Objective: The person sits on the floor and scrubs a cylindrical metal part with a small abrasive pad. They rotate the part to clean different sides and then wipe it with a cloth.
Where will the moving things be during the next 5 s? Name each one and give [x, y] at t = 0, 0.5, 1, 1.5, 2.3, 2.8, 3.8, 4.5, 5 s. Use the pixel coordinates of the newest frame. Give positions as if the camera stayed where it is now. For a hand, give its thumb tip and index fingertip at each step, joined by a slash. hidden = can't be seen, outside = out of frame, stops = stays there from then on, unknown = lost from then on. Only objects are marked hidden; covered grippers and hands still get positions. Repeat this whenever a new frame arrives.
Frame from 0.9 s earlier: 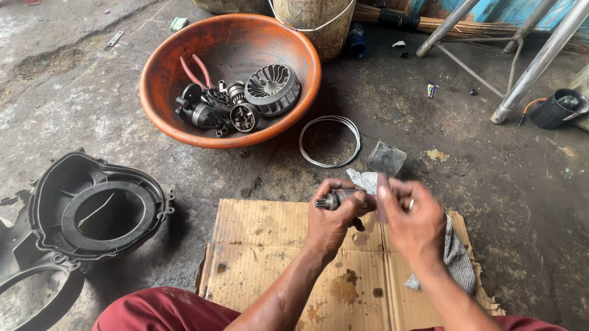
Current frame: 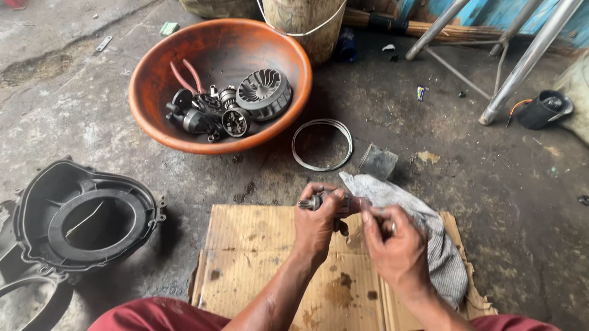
cylindrical metal motor armature: [331, 203] [319, 192] [333, 202] [329, 198] [337, 204] [318, 192] [332, 200] [326, 200] [321, 207]
small brown abrasive pad: [366, 208] [373, 210] [369, 203] [367, 204] [368, 210] [361, 220] [363, 196] [367, 202] [357, 206]
left hand: [341, 192]/[336, 190] [314, 178]/[312, 181] [339, 186]/[332, 191] [329, 180]/[324, 183] [352, 207]/[345, 194] [324, 191]/[320, 179] [345, 208]/[340, 194] [325, 197]/[322, 183] [317, 182]/[321, 188]
right hand: [367, 202]/[374, 203] [370, 219]/[375, 219] [368, 202]/[373, 201] [368, 220]/[373, 215] [372, 206]/[379, 210] [361, 230]/[366, 233] [364, 202]/[370, 209] [371, 205]/[370, 196] [360, 214]/[353, 206]

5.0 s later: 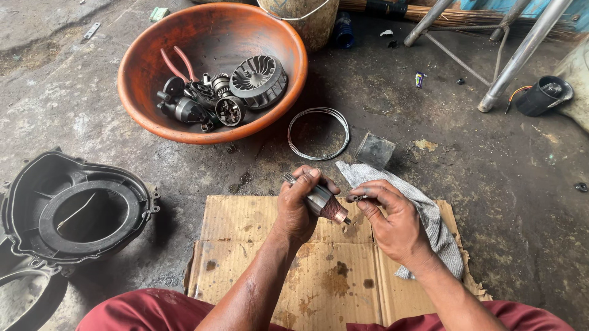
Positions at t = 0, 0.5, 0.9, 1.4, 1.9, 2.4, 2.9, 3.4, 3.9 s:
small brown abrasive pad: [355, 197] [348, 203] [343, 208] [338, 208] [337, 205] [346, 201] [346, 215] [346, 227] [346, 227]
left hand: [314, 174]/[318, 179] [308, 171]/[313, 176] [310, 174]/[317, 178] [308, 173]/[312, 177] [307, 173]/[312, 176] [308, 169]/[315, 175] [308, 169]/[315, 174] [303, 174]/[308, 177] [302, 188]/[302, 192]
right hand: [358, 205]/[351, 197] [354, 216]/[340, 211] [356, 218]/[341, 210] [354, 218]/[334, 213] [356, 217]/[335, 210] [368, 210]/[352, 203] [355, 219]/[338, 214] unknown

